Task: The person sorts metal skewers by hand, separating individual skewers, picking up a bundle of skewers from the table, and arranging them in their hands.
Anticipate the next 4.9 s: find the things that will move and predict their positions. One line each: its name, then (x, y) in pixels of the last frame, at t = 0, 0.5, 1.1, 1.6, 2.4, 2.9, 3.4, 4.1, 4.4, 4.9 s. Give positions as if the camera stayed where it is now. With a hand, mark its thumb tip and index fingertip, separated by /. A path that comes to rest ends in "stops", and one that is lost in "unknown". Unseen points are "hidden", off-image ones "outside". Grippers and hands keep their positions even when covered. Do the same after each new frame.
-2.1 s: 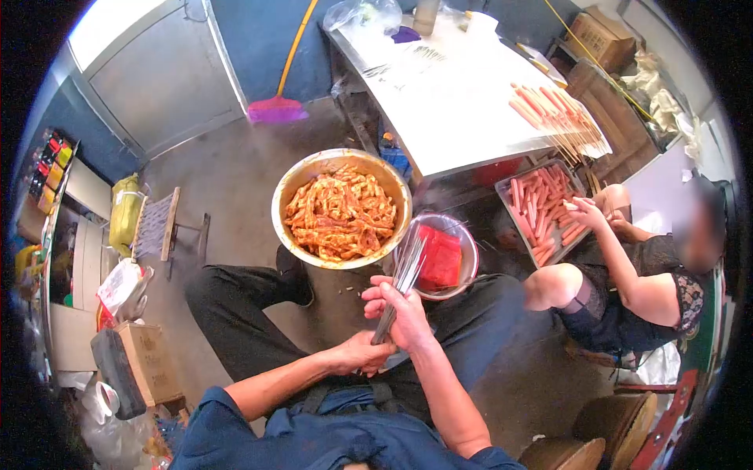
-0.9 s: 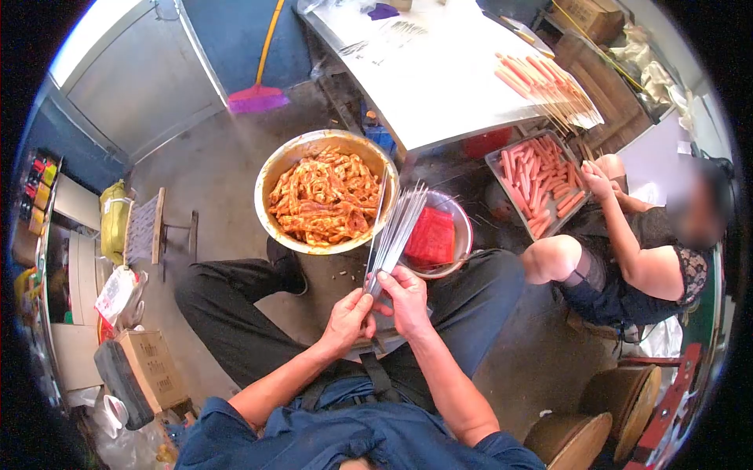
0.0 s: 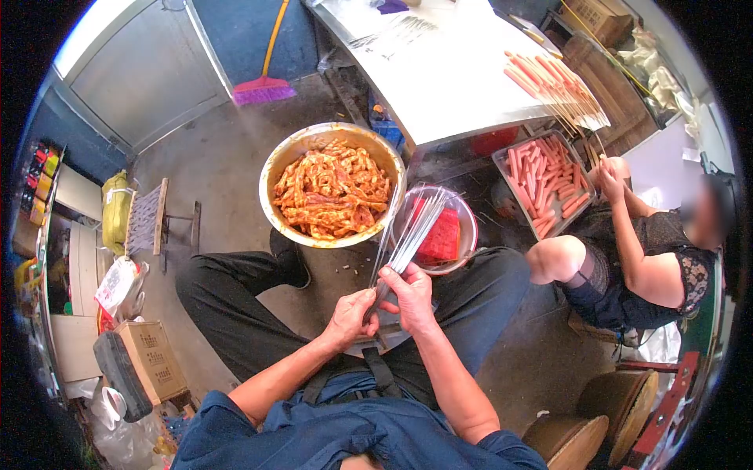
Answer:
bundle of metal skewers: (402, 249) (393, 239) (382, 243) (379, 242) (374, 243) stops
left hand: (373, 290)/(387, 302) (374, 292)/(382, 293) (374, 292)/(376, 292) (373, 293)/(375, 291) (369, 292)/(370, 289) (370, 291)/(371, 290) (372, 292)/(375, 289) stops
right hand: (387, 270)/(388, 268) (392, 265)/(388, 263) (399, 262)/(391, 263) (396, 262)/(392, 264) (392, 263)/(390, 265) (398, 263)/(398, 259) (402, 262)/(399, 254) stops

